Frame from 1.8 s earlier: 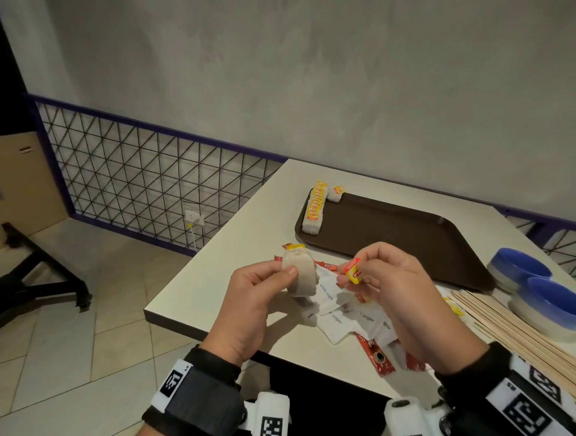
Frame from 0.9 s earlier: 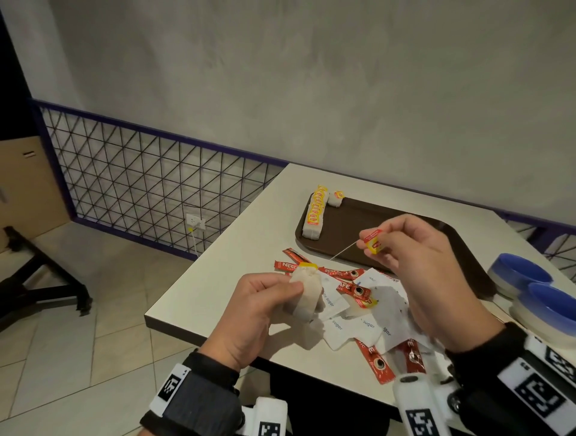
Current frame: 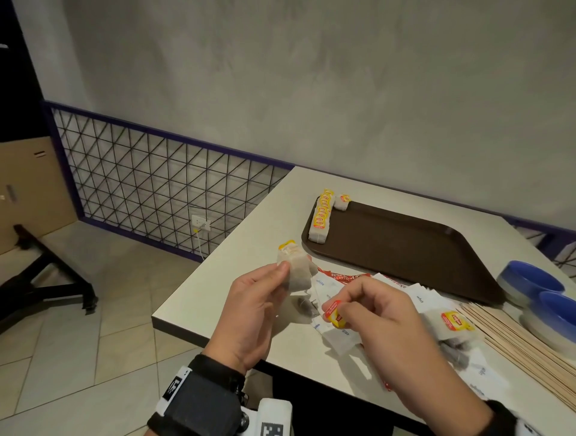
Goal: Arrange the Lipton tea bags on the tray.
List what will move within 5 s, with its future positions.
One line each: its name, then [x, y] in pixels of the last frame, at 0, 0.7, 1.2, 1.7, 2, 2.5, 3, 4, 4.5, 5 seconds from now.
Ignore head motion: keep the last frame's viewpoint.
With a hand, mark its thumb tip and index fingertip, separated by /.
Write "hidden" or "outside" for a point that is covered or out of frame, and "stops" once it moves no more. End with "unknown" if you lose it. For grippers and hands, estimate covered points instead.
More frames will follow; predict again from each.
Lipton tea bag with loose string: [299, 274] [297, 274] [309, 278] [311, 289] [311, 295] [306, 293] [323, 298] [322, 295] [322, 303] [330, 320]
Lipton tea bag: [290, 251] [287, 250] [302, 258] [308, 264] [303, 259] [303, 257] [307, 264] [302, 257] [305, 260] [315, 262]
left hand: [286, 266]/[307, 268] [282, 265]/[303, 268] [305, 279]/[319, 273] [318, 292]/[326, 281] [299, 292]/[319, 275] [291, 263]/[312, 266] [312, 294]/[311, 266] [312, 289]/[312, 264] [310, 295]/[311, 261] [318, 312]/[321, 270]
right hand: [339, 308]/[328, 310] [310, 307]/[307, 307] [322, 277]/[320, 256] [316, 286]/[306, 264] [324, 291]/[320, 287] [324, 293]/[321, 292] [346, 294]/[335, 268] [328, 286]/[329, 291] [339, 281]/[322, 285] [327, 289]/[314, 292]

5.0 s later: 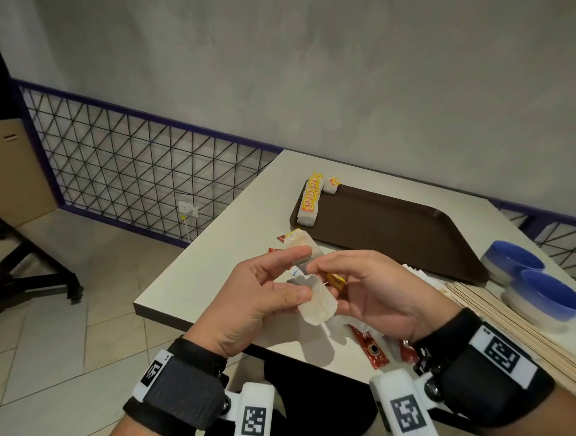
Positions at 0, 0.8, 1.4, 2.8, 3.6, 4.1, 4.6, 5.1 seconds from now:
Lipton tea bag with loose string: [317, 301] [319, 300] [308, 278] [301, 270] [297, 279] [298, 277] [292, 270] [298, 273]
Lipton tea bag: [301, 244] [294, 236] [285, 237] [279, 236] [281, 238] [280, 237] [276, 232] [287, 246]
left hand: [305, 293]/[308, 252] [307, 294]/[308, 246] [298, 273]/[291, 236] [300, 279]/[288, 235] [298, 274]/[289, 238] [297, 272]/[288, 236] [280, 259]/[286, 240] [303, 273]/[300, 263]
right hand: [314, 270]/[301, 274] [304, 264]/[297, 260] [308, 282]/[295, 275] [319, 266]/[308, 267] [314, 276]/[307, 267] [308, 266]/[311, 270] [311, 262]/[304, 260] [309, 262]/[307, 254]

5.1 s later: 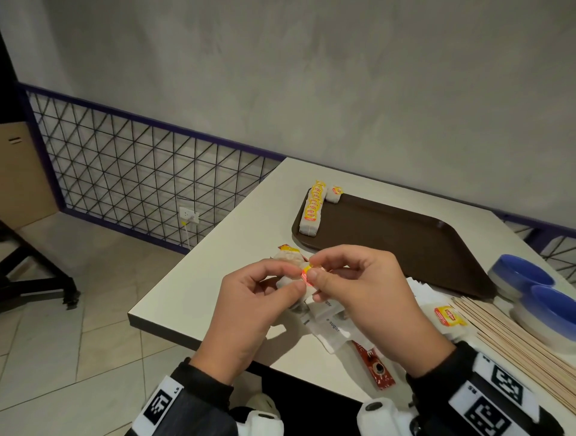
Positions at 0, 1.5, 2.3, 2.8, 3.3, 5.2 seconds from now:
Lipton tea bag with loose string: [301, 286] [307, 291] [318, 293] [310, 296] [315, 286] hidden
Lipton tea bag: [289, 257] [291, 260] [293, 255] [303, 268] [302, 288] hidden
left hand: [306, 286]/[302, 275] [301, 280]/[304, 282] [290, 285]/[304, 267] [296, 282]/[298, 271] [295, 287]/[301, 258] unknown
right hand: [312, 274]/[310, 266] [307, 273]/[300, 264] [326, 278]/[328, 276] [313, 262]/[310, 277] [321, 269]/[317, 278] unknown

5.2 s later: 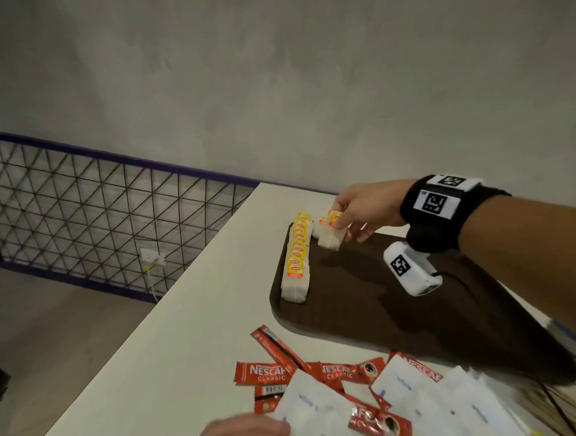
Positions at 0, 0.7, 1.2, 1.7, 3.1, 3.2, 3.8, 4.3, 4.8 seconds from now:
Lipton tea bag: hidden hidden hidden [391, 434] [343, 364] [343, 366] [337, 352] [293, 367] [292, 373]

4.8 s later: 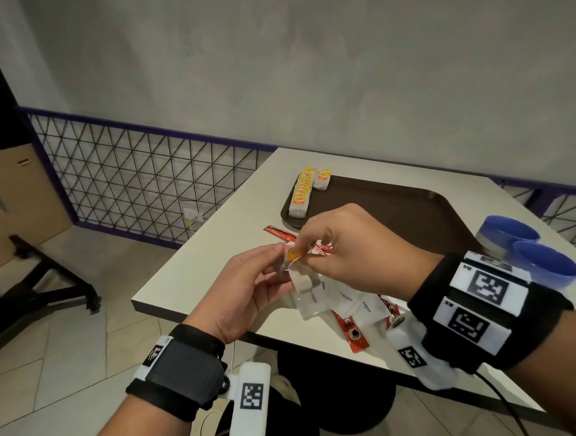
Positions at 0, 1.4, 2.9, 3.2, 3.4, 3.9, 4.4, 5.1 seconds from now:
Lipton tea bag: [288, 257] [296, 243] hidden [321, 183] stops
Lipton tea bag: [299, 272] [311, 251] hidden [320, 187] stops
small bunch of Lipton tea bags: [420, 284] [420, 284] [420, 284] [420, 284] [420, 284] [414, 284] [416, 283] [432, 284]
left hand: [280, 246]/[298, 253] [290, 263]/[294, 245] unknown
right hand: [296, 258]/[292, 257] [302, 242]/[301, 248] unknown

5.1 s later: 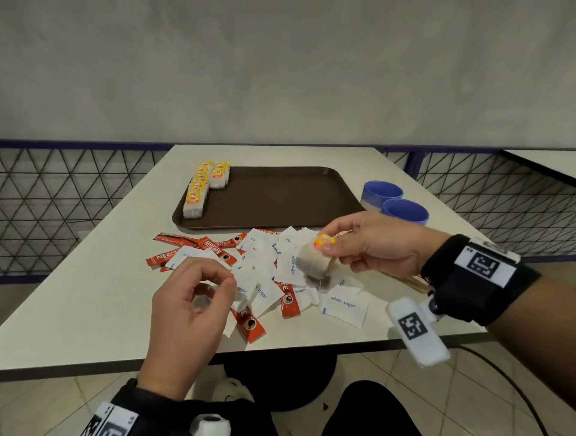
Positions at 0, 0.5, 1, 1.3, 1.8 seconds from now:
right hand: [321, 254]/[317, 247] [314, 258]/[310, 241] [309, 261]/[307, 245] [309, 264]/[305, 235] [303, 258]/[295, 233]

